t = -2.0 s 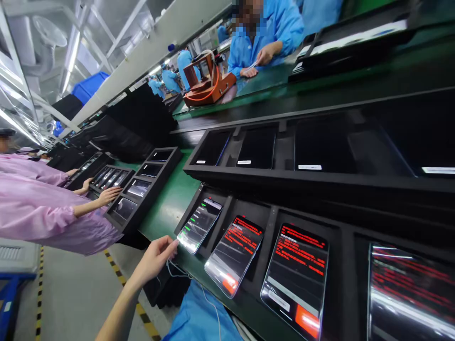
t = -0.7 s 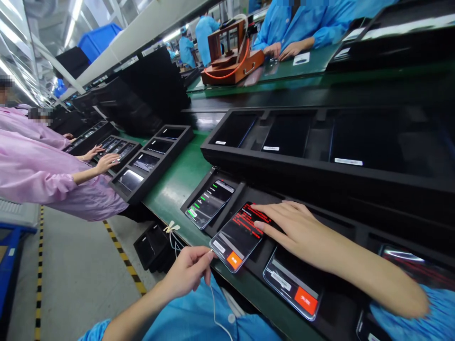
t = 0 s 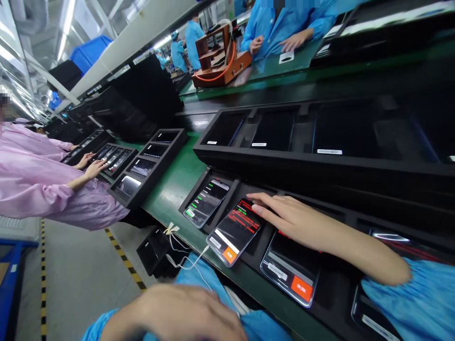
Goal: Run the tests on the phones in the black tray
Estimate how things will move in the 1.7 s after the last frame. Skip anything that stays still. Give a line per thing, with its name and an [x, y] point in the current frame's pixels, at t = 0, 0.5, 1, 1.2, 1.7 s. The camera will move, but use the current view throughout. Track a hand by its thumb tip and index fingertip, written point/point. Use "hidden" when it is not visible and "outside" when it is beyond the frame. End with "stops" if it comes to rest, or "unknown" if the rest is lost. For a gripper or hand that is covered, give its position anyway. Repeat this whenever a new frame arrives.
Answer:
white earphone cable: [199, 275] [230, 301] [237, 318] stops
left hand: outside outside/[260, 334] [251, 332]/[231, 322] [251, 330]/[230, 320] [254, 332]/[236, 326]
right hand: [252, 207]/[244, 199] [252, 212]/[245, 206] stops

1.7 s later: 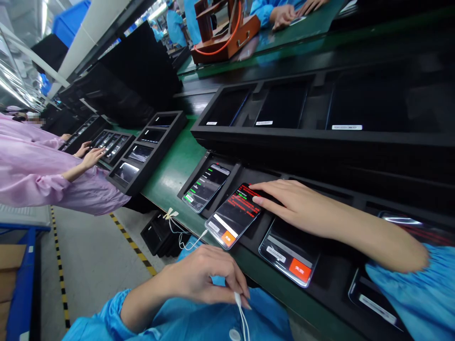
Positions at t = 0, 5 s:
white earphone cable: [237, 297] [227, 279]
left hand: [250, 310]/[232, 304] [217, 234]/[199, 249]
right hand: [253, 198]/[246, 190] [326, 208]/[319, 197]

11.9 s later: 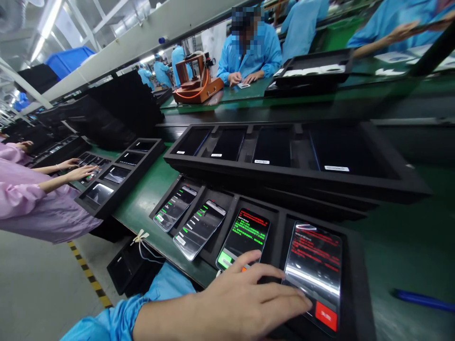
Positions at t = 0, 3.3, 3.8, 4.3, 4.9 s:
blue-edged smartphone: [314, 273] [326, 288] [327, 289] [337, 294] [361, 301]

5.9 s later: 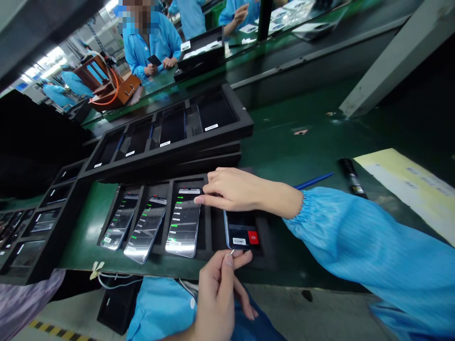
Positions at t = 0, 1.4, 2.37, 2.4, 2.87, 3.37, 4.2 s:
white earphone cable: [230, 256] [245, 288] [242, 290] [241, 292] [229, 284] [229, 291] hidden
blue-edged smartphone: [240, 218] [240, 219] [239, 222] [240, 223] [240, 241] stops
left hand: [233, 252]/[245, 259] [239, 259]/[244, 249] [233, 255]/[251, 264] [232, 257]/[251, 266] [231, 283]/[257, 295] [232, 299]/[240, 301] [217, 298]/[220, 313]
right hand: [194, 203]/[214, 203] [197, 174]/[218, 186] [194, 177]/[217, 189] [194, 177]/[217, 189] [225, 244]/[211, 207] [208, 217]/[206, 197] [211, 179]/[225, 193]

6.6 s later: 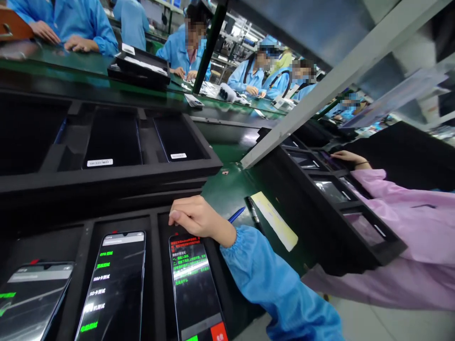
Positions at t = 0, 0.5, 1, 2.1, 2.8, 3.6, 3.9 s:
blue-edged smartphone: [196, 292] [196, 292] [196, 292] [187, 286] [182, 283] [186, 311] [184, 318]
black four-slot foam tray: [82, 284] [82, 284] [82, 284] [82, 284] [82, 284] outside outside
right hand: [168, 216]/[171, 228] [167, 211]/[173, 226] [181, 202]/[172, 218] [193, 276]/[189, 240] [193, 289]/[185, 251] [213, 318]/[207, 283] [190, 289]/[191, 251]

